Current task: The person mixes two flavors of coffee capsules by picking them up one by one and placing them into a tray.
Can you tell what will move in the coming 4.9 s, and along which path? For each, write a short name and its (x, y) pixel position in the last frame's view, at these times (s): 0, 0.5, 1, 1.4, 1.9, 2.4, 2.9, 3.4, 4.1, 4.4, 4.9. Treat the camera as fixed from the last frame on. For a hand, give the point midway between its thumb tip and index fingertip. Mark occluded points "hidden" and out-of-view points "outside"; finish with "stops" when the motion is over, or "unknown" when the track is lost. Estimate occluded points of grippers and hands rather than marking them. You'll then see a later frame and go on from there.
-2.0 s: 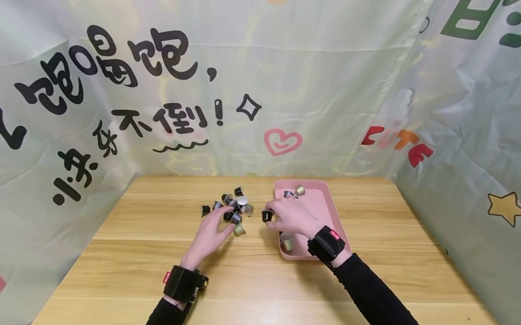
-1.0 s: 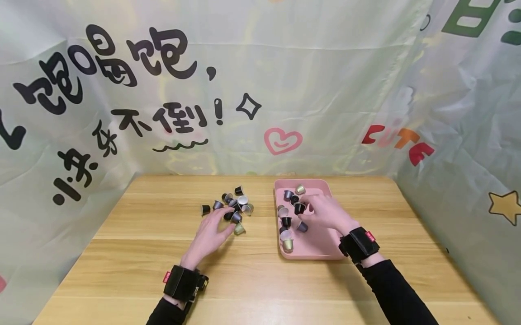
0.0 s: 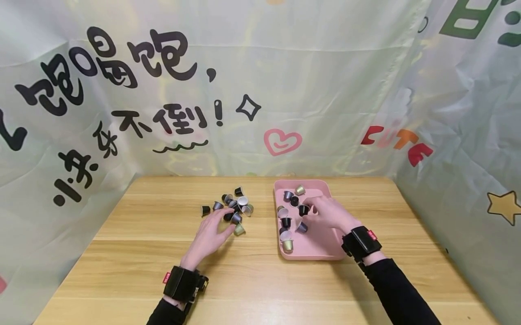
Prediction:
gold coffee capsule: (239, 230) (239, 230) (239, 230) (239, 230) (239, 230) (240, 232) (239, 238) (237, 241) (237, 236) (236, 234) (237, 230)
left hand: (237, 219) (237, 218) (237, 219) (237, 219) (243, 224) (249, 232) (246, 242) (244, 247) (245, 237) (246, 234) (247, 230)
right hand: (308, 215) (312, 213) (318, 216) (320, 210) (307, 222) stops

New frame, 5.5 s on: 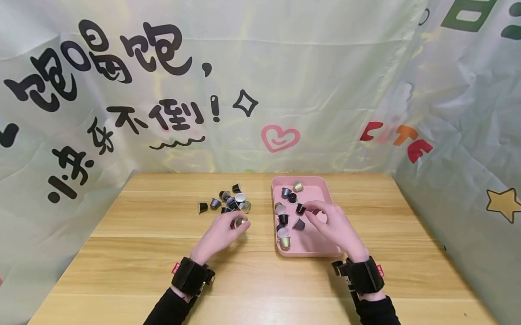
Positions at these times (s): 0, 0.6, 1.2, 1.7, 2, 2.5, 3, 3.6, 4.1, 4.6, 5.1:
gold coffee capsule: (239, 222) (253, 219) (268, 211) (273, 208) (277, 207) (290, 207) (304, 212) (333, 245) stops
left hand: (253, 223) (268, 219) (281, 213) (287, 211) (289, 209) (300, 210) (315, 214) (297, 213) (262, 210) (256, 210) (258, 212)
right hand: (309, 212) (311, 210) (312, 210) (312, 209) (318, 207) (321, 205) (324, 205) (321, 206) (318, 207) stops

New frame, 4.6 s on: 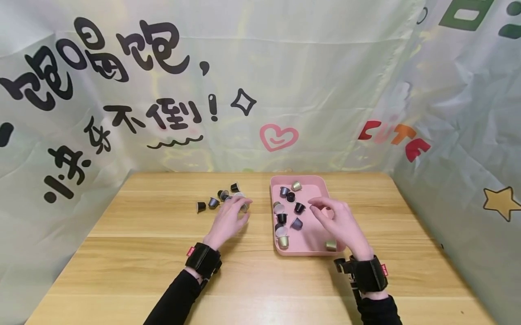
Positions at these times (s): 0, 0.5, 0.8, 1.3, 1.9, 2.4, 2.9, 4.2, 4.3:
left hand: (254, 210) (256, 211) (255, 211) (254, 210) (251, 211) (249, 214) (250, 216) (247, 223) (248, 223)

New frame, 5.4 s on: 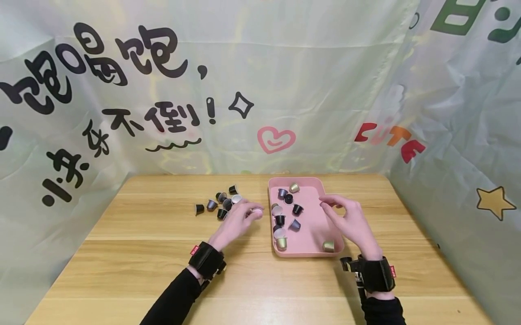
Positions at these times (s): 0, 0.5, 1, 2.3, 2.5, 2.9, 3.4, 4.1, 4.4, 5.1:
gold coffee capsule: (256, 213) (272, 222) (284, 231) (291, 243) stops
left hand: (267, 213) (283, 221) (297, 233) (265, 227) (249, 223) (229, 213) (224, 212) (224, 212) (223, 211) (217, 207)
right hand: (326, 203) (327, 203) (325, 203) (321, 205) (315, 208) (299, 212) (275, 211) (254, 196) (247, 191) (241, 195)

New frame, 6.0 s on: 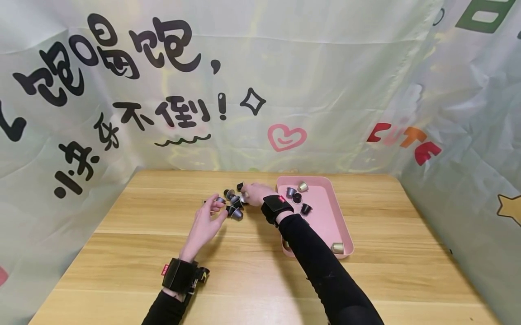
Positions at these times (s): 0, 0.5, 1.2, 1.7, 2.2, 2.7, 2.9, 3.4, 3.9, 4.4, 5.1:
dark coffee capsule with silver lid: (243, 200) (248, 204) (251, 202) (259, 195) (279, 188) (300, 181) (310, 180) (321, 186) (321, 195) stops
left hand: (226, 204) (226, 205) (227, 205) (227, 205) (228, 206) (228, 206) (227, 206) (228, 206) (228, 206) (228, 207) (242, 217)
right hand: (247, 198) (252, 206) (256, 204) (267, 195) (280, 188) (301, 183) (311, 183) (324, 192) (325, 201) (324, 201) (318, 197)

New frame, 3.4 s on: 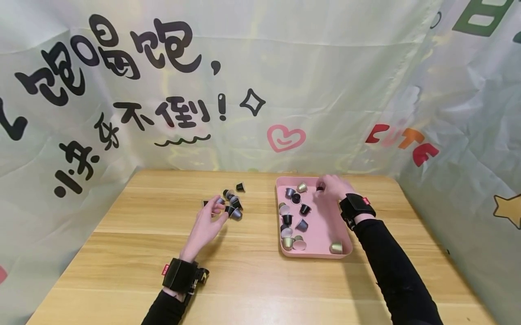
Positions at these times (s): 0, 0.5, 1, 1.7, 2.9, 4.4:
dark coffee capsule with silver lid: (320, 187) (320, 196) (319, 200) (320, 200) (320, 200) hidden
left hand: (227, 206) (227, 206) (228, 207) (241, 217) (244, 224) (246, 229)
right hand: (323, 193) (324, 201) (323, 201) (317, 197) (311, 212) (316, 210)

